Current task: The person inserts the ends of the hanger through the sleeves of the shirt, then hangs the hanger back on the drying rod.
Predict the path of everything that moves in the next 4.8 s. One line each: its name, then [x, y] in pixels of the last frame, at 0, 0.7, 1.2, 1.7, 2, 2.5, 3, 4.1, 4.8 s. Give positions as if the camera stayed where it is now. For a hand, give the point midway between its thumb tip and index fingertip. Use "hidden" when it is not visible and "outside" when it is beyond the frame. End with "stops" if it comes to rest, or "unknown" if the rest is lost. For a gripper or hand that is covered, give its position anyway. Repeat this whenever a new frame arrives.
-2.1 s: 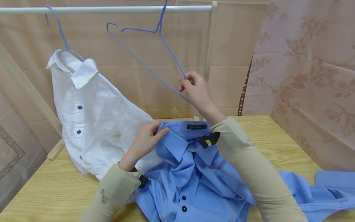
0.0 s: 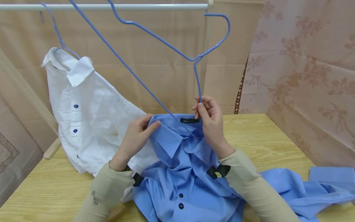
blue wire hanger: [196, 60] [202, 85] [209, 78] [217, 79] [215, 79] [216, 75] [216, 97] [209, 100] [214, 104]
left hand: [160, 123] [163, 127] [165, 127] [166, 126] [166, 127] [167, 128] [168, 128] [156, 128] [155, 126]
right hand: [199, 102] [206, 105] [208, 97] [214, 93] [212, 93] [211, 93] [214, 99] [207, 102] [211, 100]

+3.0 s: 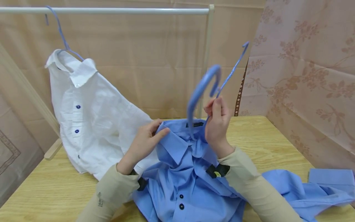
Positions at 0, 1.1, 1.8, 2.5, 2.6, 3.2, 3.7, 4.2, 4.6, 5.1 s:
blue wire hanger: [216, 99] [210, 102] [215, 106] [227, 111] [228, 111] [236, 115] [241, 118] [233, 116] [229, 114] [234, 110]
blue button-up shirt: [191, 179] [192, 179] [192, 179] [193, 174] [193, 173] [198, 168] [200, 167] [202, 166] [205, 163] [209, 159]
left hand: [169, 129] [157, 129] [156, 126] [148, 118] [147, 118] [143, 115] [144, 117] [158, 117] [171, 113] [196, 108]
right hand: [214, 101] [208, 104] [212, 101] [228, 103] [230, 105] [239, 111] [244, 114] [232, 113] [229, 108] [232, 104]

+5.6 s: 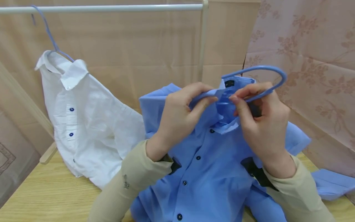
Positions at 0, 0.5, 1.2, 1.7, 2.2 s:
blue wire hanger: [235, 102] [227, 112] [222, 106] [213, 100] [209, 96]
left hand: [217, 98] [205, 115] [189, 109] [181, 104] [178, 101]
right hand: [237, 95] [227, 108] [234, 107] [245, 112] [251, 117]

